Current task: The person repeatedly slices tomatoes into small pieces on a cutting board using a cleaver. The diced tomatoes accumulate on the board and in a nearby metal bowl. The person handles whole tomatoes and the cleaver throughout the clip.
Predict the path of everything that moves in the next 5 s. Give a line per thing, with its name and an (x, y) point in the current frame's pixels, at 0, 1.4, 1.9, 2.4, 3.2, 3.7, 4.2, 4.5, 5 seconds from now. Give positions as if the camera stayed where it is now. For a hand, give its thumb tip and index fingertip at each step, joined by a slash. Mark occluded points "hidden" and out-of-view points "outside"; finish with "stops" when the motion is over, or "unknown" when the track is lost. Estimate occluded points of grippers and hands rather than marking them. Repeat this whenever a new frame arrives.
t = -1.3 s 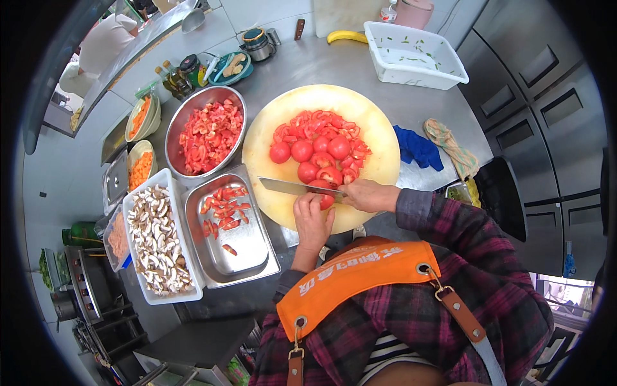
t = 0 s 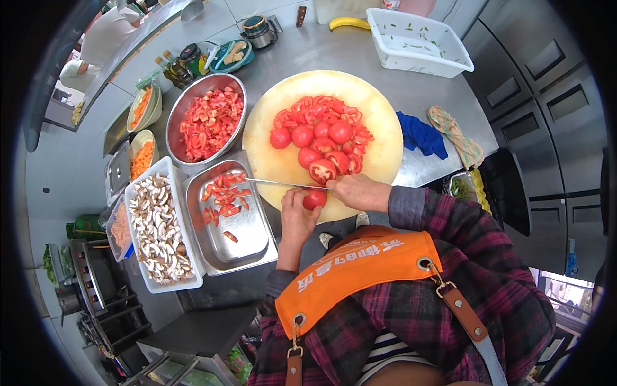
steel cleaver: (289, 184) (291, 192) (290, 192) (308, 163) (296, 177) (294, 181) (295, 173) (304, 134) (315, 110)
red tomato half: (314, 198) (314, 198) (314, 198) (314, 194) (311, 190) (311, 191) (307, 189) (292, 161) hidden
left hand: (316, 206)/(307, 193) (314, 210)/(308, 202) (314, 210)/(309, 203) (316, 205)/(311, 184) (314, 202)/(305, 191) (312, 201)/(307, 193) (308, 195)/(302, 187) (294, 169)/(291, 157) (308, 165)/(305, 144)
right hand: (335, 195)/(336, 190) (338, 201)/(339, 196) (335, 203)/(332, 194) (350, 188)/(350, 180) (349, 189)/(350, 184) (342, 193)/(343, 188) (333, 189)/(331, 182) (340, 159)/(335, 152) (352, 145)/(353, 143)

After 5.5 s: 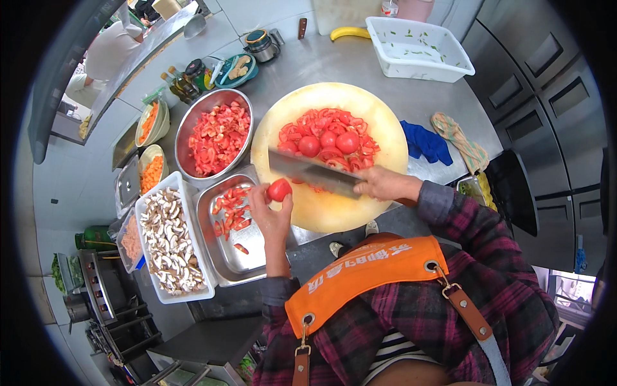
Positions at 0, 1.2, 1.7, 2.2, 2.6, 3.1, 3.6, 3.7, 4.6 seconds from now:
steel cleaver: (314, 174) (309, 194) (320, 182) (312, 184) (316, 172) (340, 156) (327, 176) (322, 173) (311, 192)
red tomato half: (280, 190) (317, 198) (319, 193) (319, 195) (315, 189) (314, 186) hidden hidden hidden
red tomato half: (287, 149) (287, 149) (287, 149) (287, 149) (287, 149) (290, 147) (295, 193) (313, 196) (314, 197)
left hand: (292, 194)/(275, 185) (316, 208)/(312, 200) (321, 204)/(315, 190) (320, 206)/(313, 196) (318, 196)/(312, 186) (291, 157)/(290, 137) (300, 197)/(289, 184) (316, 202)/(307, 187) (314, 207)/(310, 198)
right hand: (356, 189)/(354, 186) (354, 202)/(355, 198) (367, 193)/(366, 186) (362, 196)/(362, 191) (350, 194)/(350, 188) (376, 188)/(375, 186) (365, 191)/(366, 187) (362, 190)/(362, 181) (355, 206)/(358, 202)

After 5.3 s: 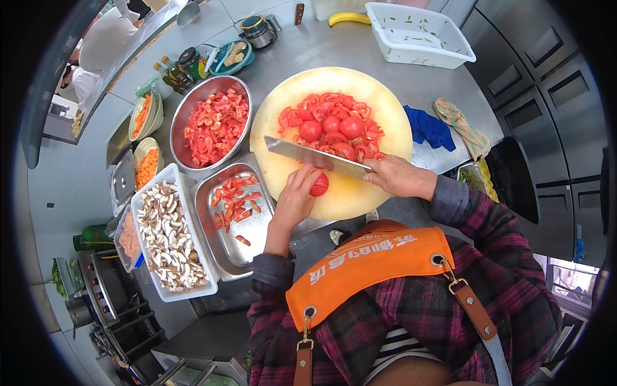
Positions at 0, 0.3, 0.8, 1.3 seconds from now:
steel cleaver: (316, 157) (326, 164) (316, 172) (316, 170)
left hand: (313, 196)/(317, 177) (326, 190)/(309, 176) (323, 192)/(309, 180) (316, 188)/(309, 178)

